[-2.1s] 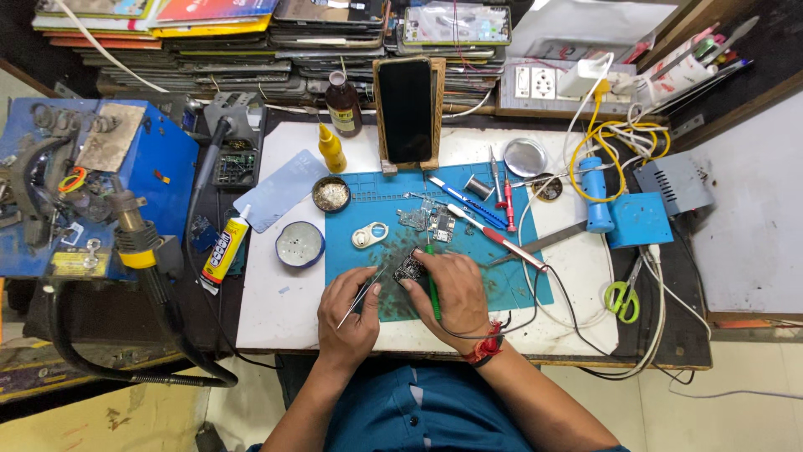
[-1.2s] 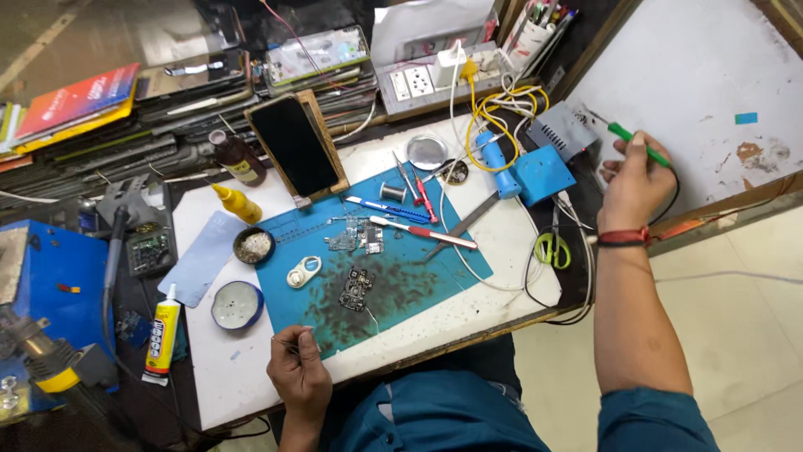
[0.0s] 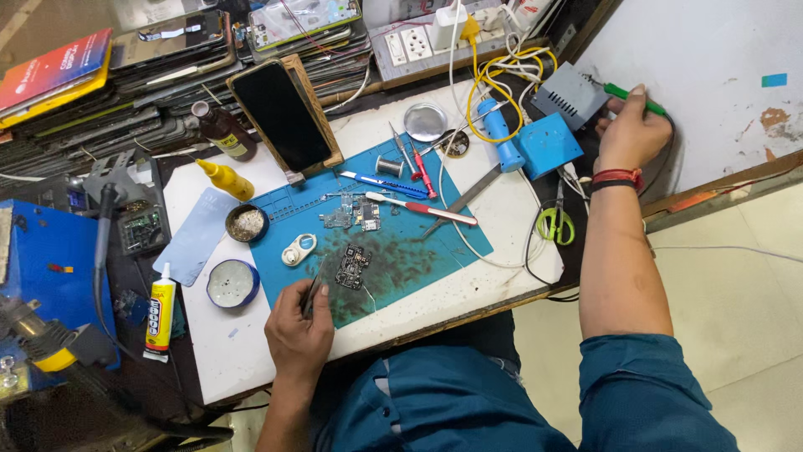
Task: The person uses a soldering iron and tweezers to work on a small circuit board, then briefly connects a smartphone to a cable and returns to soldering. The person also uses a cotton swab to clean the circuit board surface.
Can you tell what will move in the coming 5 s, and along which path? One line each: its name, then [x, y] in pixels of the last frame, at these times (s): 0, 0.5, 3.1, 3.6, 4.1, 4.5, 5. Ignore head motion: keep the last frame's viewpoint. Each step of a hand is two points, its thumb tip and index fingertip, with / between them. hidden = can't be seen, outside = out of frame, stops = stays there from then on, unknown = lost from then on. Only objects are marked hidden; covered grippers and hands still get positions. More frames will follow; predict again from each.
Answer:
green soldering iron: [622, 94] [616, 100] hidden [502, 131] stops
silver tweezers: [314, 291] [292, 219] [274, 230] stops
small black circuit board: [353, 266] [353, 266] [337, 281] [330, 271] stops
black Vivo smartphone: hidden hidden hidden [299, 332] [309, 324] [315, 318] [322, 315]
dirty white charging cable: [460, 278] [460, 278] [460, 278] [460, 278] [525, 238] [549, 223] [557, 247]
left hand: [322, 287]/[314, 284] [297, 227]/[286, 217] [346, 308]/[326, 287] [297, 334]/[330, 293] [307, 328]/[334, 292] [316, 328]/[337, 289] [321, 323]/[347, 285]
right hand: [642, 85]/[617, 100] [633, 92]/[608, 111] [300, 105]/[298, 60] [346, 340]/[337, 315] [502, 248]/[507, 235] [553, 247]/[560, 239] [565, 248]/[574, 242]

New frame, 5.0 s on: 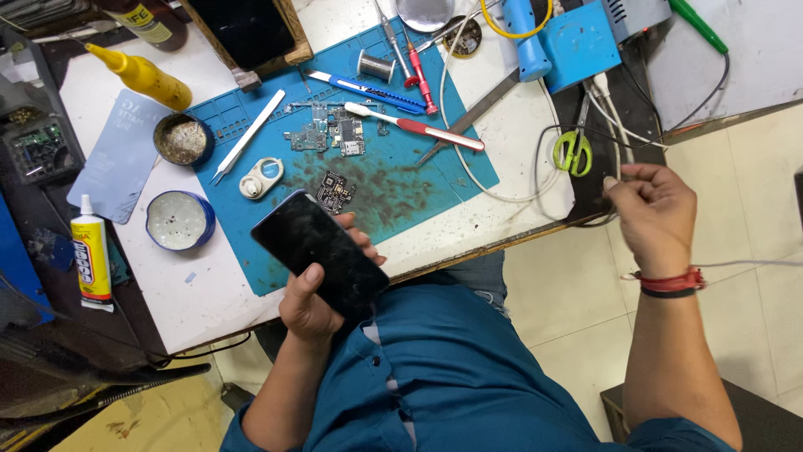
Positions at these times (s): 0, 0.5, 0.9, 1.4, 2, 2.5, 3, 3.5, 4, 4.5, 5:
black Vivo smartphone: [319, 254] [516, 243] [414, 174] [374, 164] [331, 209] [288, 250] [359, 255] [287, 228] [262, 224] [260, 227] [276, 219]
dirty white charging cable: [616, 188] [580, 180] [502, 248] [571, 248] [418, 155] [355, 167] [381, 131] [386, 158] [371, 169] [379, 167] [386, 161]
left hand: [319, 269]/[348, 214] [518, 270]/[566, 224] [369, 169]/[446, 143] [328, 145]/[393, 123] [321, 206]/[353, 163] [299, 271]/[313, 213] [374, 273]/[385, 239] [251, 212]/[310, 185] [188, 230]/[259, 181] [202, 250]/[267, 188] [210, 240]/[291, 182]
right hand: [611, 179]/[622, 171] [639, 187]/[608, 156] [520, 284]/[518, 227] [650, 337]/[660, 304] [513, 221]/[522, 129] [475, 184]/[497, 99] [420, 225]/[403, 198] [395, 249]/[392, 238] [369, 264]/[362, 261] [372, 262]/[368, 265] [372, 260]/[372, 253]

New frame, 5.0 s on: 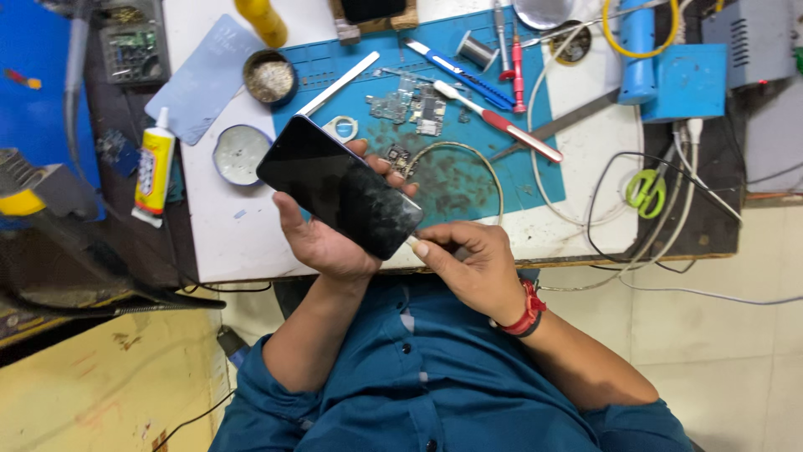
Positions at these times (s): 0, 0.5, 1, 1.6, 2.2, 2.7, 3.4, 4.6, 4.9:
left hand: [271, 197]/[360, 150] [270, 189]/[376, 148] [273, 186]/[378, 149] [276, 187]/[379, 150] [273, 189]/[379, 152] [259, 199]/[379, 170] [256, 206]/[365, 168] [260, 206]/[363, 171] [263, 212]/[365, 172]
right hand: [423, 245]/[423, 236] [498, 176]/[501, 166] [493, 175]/[496, 169] [493, 175]/[495, 171] [494, 175]/[497, 170] [495, 177]/[497, 170] [404, 264]/[412, 257] stops

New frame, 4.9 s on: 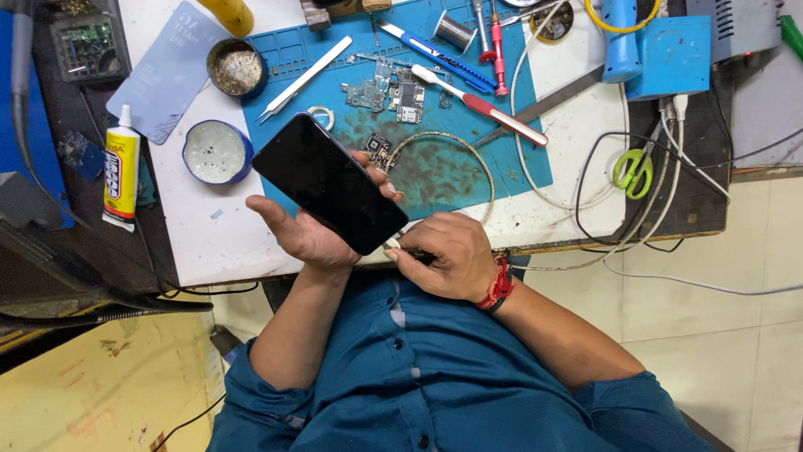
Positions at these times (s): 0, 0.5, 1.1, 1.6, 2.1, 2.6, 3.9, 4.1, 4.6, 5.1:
green soldering iron: [792, 35] [792, 35] [792, 35] [792, 35] [792, 35] [792, 35] [792, 35] [792, 35] [792, 35] outside
black Vivo smartphone: [330, 183] [331, 183] [332, 182] [334, 182] [333, 183] [336, 187] [578, 108] [574, 108] [575, 115] [575, 115]
dirty white charging cable: [462, 142] [461, 141] [467, 142] [468, 142] [470, 142] [470, 147] [479, 191] [524, 267] [549, 274] [577, 266]
left hand: [244, 206]/[351, 160] [244, 206]/[351, 161] [246, 203]/[348, 158] [249, 200]/[352, 159] [251, 204]/[352, 161] [251, 203]/[360, 166] [423, 235]/[415, 213] [469, 261]/[468, 247] [521, 307]/[536, 284] [385, 194]/[366, 179]
right hand: [393, 254]/[404, 250] [393, 253]/[402, 248] [395, 254]/[406, 249] [398, 254]/[408, 247] [398, 254]/[408, 247] [416, 241]/[434, 224] [613, 135]/[633, 127] [577, 156]/[590, 151] [542, 180]/[553, 160] outside

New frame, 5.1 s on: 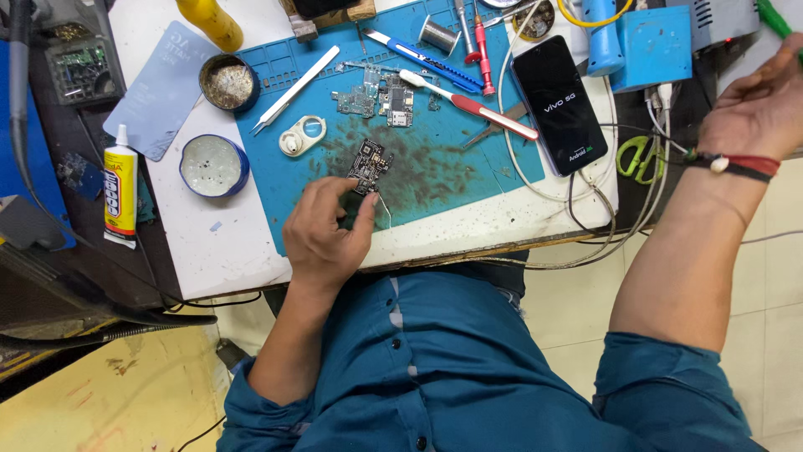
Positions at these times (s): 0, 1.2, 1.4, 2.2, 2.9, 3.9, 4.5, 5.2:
green soldering iron: [778, 24] [438, 202] [432, 203] [422, 209] stops
small black circuit board: [368, 167] [332, 163] [329, 162] [325, 155] [329, 154] stops
right hand: outside [459, 201]/[469, 195] [444, 212]/[447, 200] [422, 213]/[429, 205] stops

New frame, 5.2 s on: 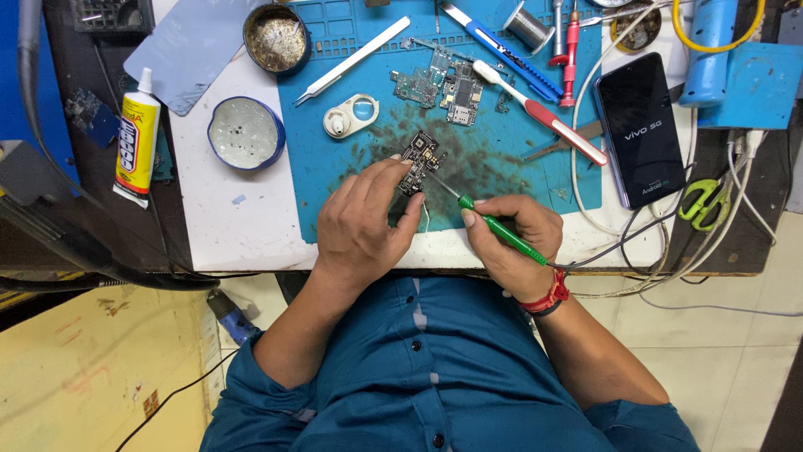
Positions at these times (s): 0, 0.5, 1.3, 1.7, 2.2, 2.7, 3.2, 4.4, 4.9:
green soldering iron: [493, 223] [492, 225] [495, 223] [508, 229] stops

